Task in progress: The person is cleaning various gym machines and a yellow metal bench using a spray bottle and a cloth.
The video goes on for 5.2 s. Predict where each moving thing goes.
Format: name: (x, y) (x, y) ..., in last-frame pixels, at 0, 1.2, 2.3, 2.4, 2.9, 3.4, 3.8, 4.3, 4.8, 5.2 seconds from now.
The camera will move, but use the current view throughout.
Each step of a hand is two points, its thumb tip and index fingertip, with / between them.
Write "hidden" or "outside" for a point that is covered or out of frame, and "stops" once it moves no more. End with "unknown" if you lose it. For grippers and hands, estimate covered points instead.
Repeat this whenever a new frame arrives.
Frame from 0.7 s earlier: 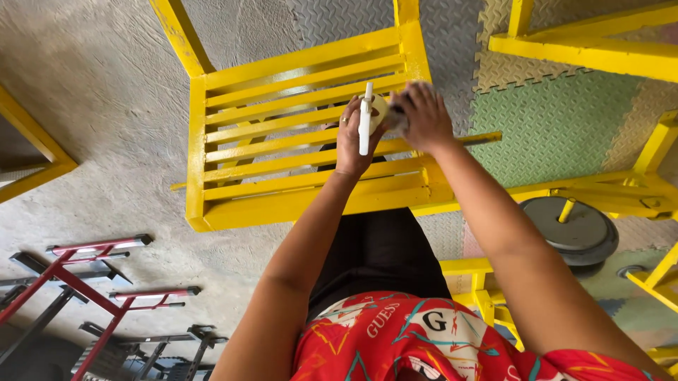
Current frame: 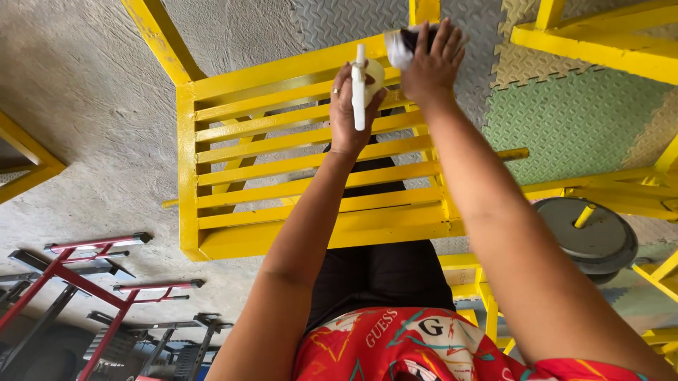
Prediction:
pale yellow spray bottle with white trigger: (364, 83) (300, 125) (267, 227) (258, 235) (161, 251) (109, 258) (117, 247) (109, 238) (112, 224) (121, 207)
white and black cleaning cloth: (415, 44) (389, 95) (435, 169) (401, 169) (355, 182) (196, 224) (250, 170) (268, 172) (210, 174) (257, 135)
left hand: (381, 94)/(362, 72) (320, 132)/(299, 119) (288, 228)/(264, 218) (276, 232)/(250, 222) (175, 247)/(151, 238) (119, 254)/(102, 246) (128, 246)/(110, 235) (125, 236)/(101, 227) (127, 223)/(100, 212) (139, 205)/(107, 197)
right hand: (403, 68)/(419, 24) (373, 117)/(385, 87) (429, 196)/(424, 162) (388, 191)/(386, 159) (353, 202)/(340, 176) (206, 240)/(185, 225) (244, 191)/(236, 160) (268, 190)/(256, 164) (214, 189)/(192, 169) (249, 156)/(248, 125)

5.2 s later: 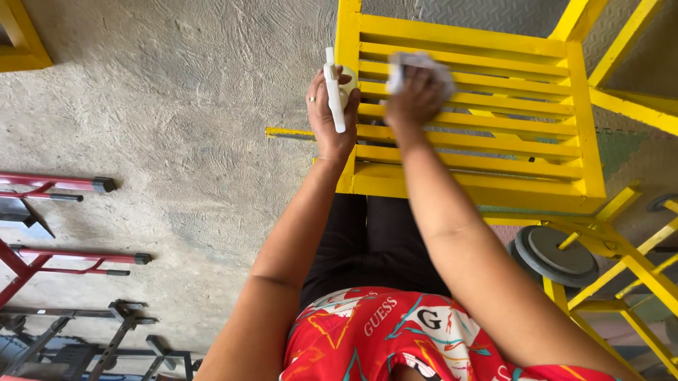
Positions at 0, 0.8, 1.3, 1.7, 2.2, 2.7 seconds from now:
pale yellow spray bottle with white trigger: (339, 86) (313, 29) (383, 13) (436, 11) (479, 23) (437, 58)
white and black cleaning cloth: (420, 76) (340, 16) (472, 28) (488, 36) (485, 70) (445, 94)
left hand: (355, 91)/(339, 67) (332, 30)/(310, 14) (398, 20)/(389, 2) (449, 21)/outside (485, 39)/(488, 14) (446, 72)/(448, 48)
right hand: (397, 95)/(412, 63) (345, 44)/(345, 13) (447, 50)/(468, 22) (484, 59)/(484, 27) (486, 98)/(484, 66) (431, 114)/(445, 87)

